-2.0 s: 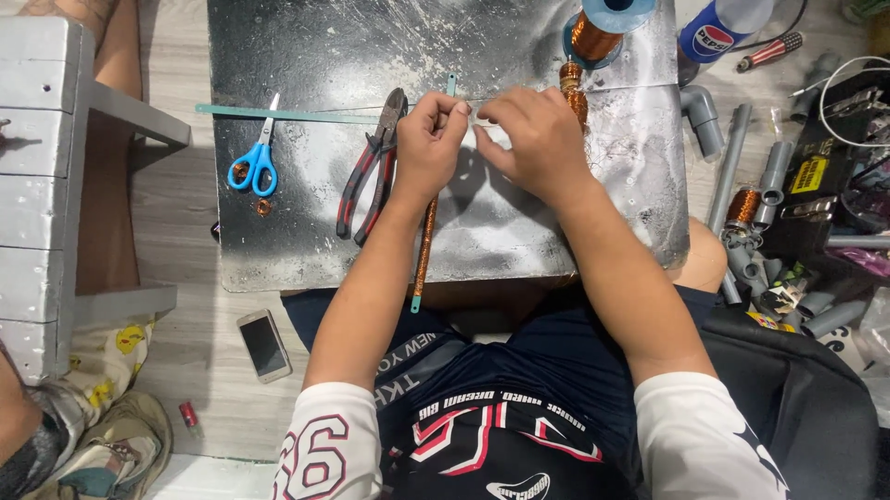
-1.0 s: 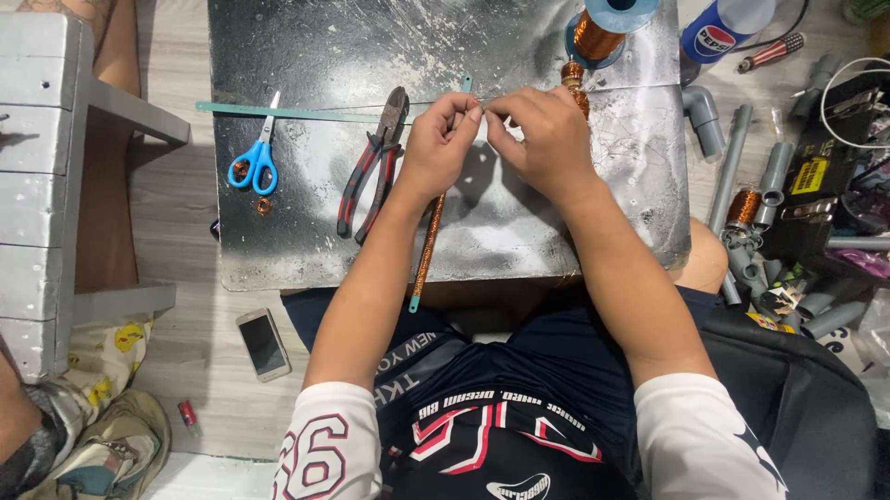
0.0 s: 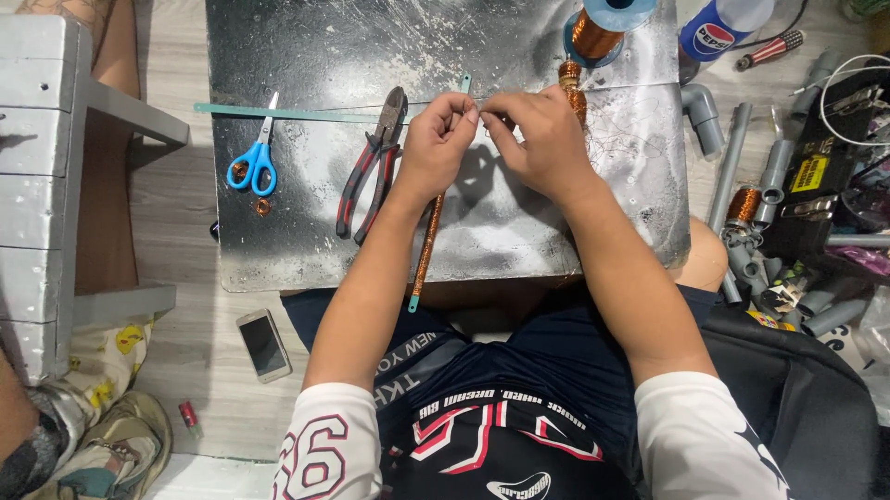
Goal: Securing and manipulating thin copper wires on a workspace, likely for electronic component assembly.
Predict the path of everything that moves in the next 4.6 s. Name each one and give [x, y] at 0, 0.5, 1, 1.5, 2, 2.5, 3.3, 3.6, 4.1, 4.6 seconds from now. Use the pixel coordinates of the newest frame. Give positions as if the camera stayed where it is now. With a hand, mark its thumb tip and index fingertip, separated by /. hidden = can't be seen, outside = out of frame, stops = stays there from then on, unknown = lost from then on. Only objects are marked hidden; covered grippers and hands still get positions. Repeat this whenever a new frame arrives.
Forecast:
thin copper wire strand: [478, 110] [481, 114] [485, 112] [486, 118] [488, 124] [481, 100] [490, 107] [496, 108] [491, 121] [503, 99]
left hand: [473, 117]/[479, 114] [474, 121]/[479, 121] [479, 120]/[481, 115] [475, 126]/[475, 123] [477, 135]/[477, 136] [464, 105]/[469, 96] [478, 116]/[469, 88] [486, 122]/[474, 94] [481, 126]/[463, 96] [480, 132]/[468, 95]
right hand: [489, 118]/[487, 111] [492, 120]/[486, 115] [494, 118]/[492, 109] [499, 122]/[494, 116] [503, 127]/[501, 133] [509, 118]/[498, 105] [504, 112]/[506, 104] [502, 113]/[505, 109] [498, 131]/[498, 125] [522, 104]/[523, 101]

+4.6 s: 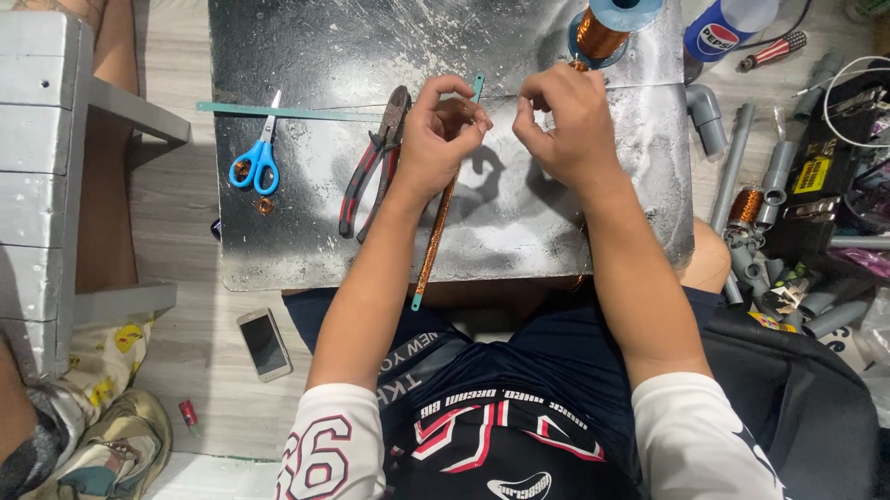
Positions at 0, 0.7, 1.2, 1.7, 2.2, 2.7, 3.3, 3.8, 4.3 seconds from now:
teal hacksaw blade wrapped in copper wire: [448, 194] [444, 204] [438, 217] [439, 216] [436, 226] [435, 225] [435, 226] [431, 232] [435, 225]
left hand: [481, 131]/[469, 94] [482, 115]/[487, 99] [484, 118]/[488, 110] stops
right hand: [523, 104]/[524, 101] [510, 104]/[506, 79] [512, 103]/[511, 99] [501, 115]/[494, 108] [503, 118]/[497, 112] [520, 96]/[518, 86] [506, 119]/[498, 111] [509, 117]/[500, 109] [506, 109]/[503, 91]

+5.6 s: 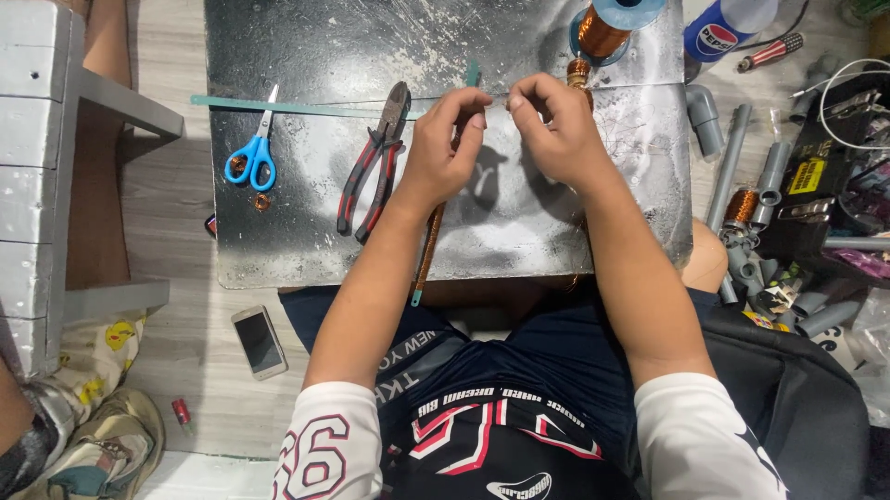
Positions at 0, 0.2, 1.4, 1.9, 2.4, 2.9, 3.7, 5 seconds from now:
right hand: [515, 103]/[510, 107] [518, 104]/[511, 108] [507, 111]/[507, 113] [506, 115]/[504, 115] [505, 113]/[504, 113] [502, 112]/[511, 107] [501, 108]/[502, 102] [503, 116]/[500, 106]

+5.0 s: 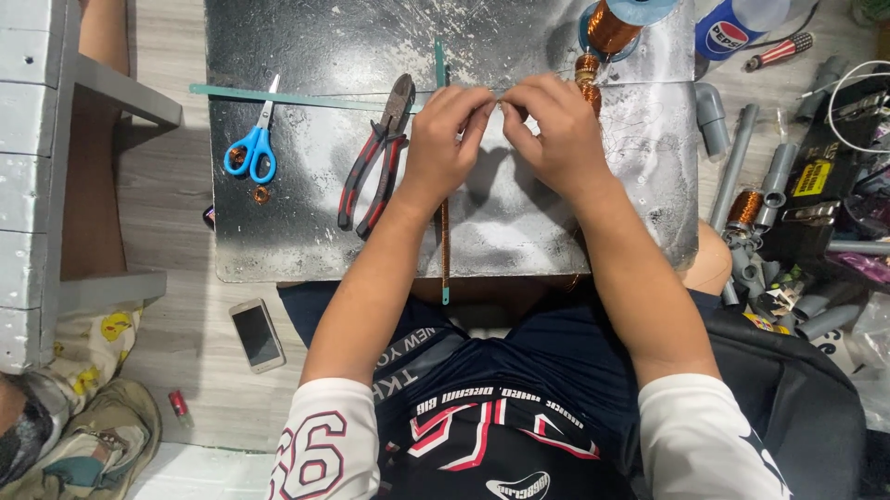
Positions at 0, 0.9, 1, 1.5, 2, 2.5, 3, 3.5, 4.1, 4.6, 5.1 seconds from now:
left hand: [489, 110]/[496, 101] [478, 99]/[482, 91] [479, 100]/[483, 93] [487, 108]/[491, 101] [490, 114]/[497, 103] [488, 111]/[493, 103] [488, 113]/[492, 102] [487, 115]/[493, 105] [489, 130]/[487, 120] [481, 117]/[483, 113] [489, 129]/[498, 120]
right hand: [507, 111]/[504, 100] [509, 103]/[512, 87] [513, 101]/[511, 87] [512, 100]/[508, 95] [513, 105]/[506, 100] [513, 106]/[506, 99] [509, 108]/[504, 102] [509, 110]/[505, 106] [521, 101]/[516, 97] [512, 109]/[513, 119] [503, 108]/[501, 90]

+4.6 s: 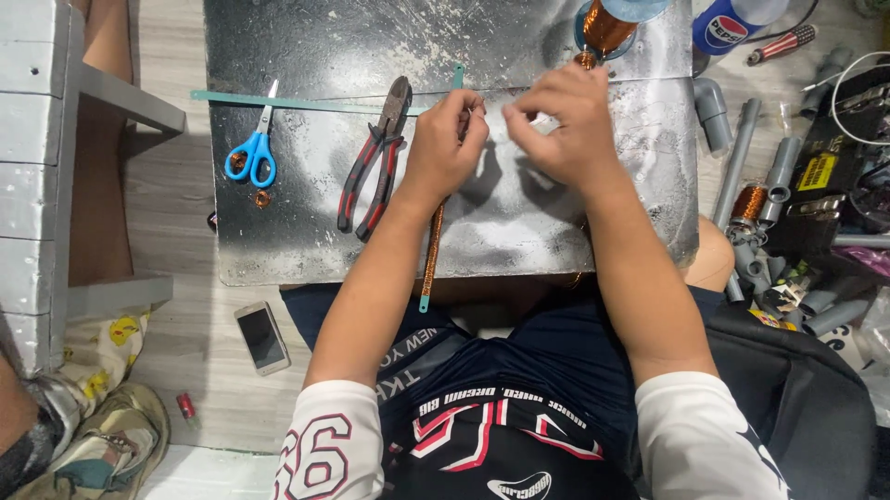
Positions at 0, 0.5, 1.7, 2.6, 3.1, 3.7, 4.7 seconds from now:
teal hacksaw blade wrapped in copper wire: [439, 210] [441, 205] [441, 192] [442, 200] [437, 197] [443, 195] [435, 204]
right hand: [509, 108]/[511, 118] [500, 107]/[497, 89] [498, 94]/[499, 87] [502, 97]/[504, 92] [500, 123]/[498, 117] [505, 107]/[507, 103] [501, 113]/[502, 104]

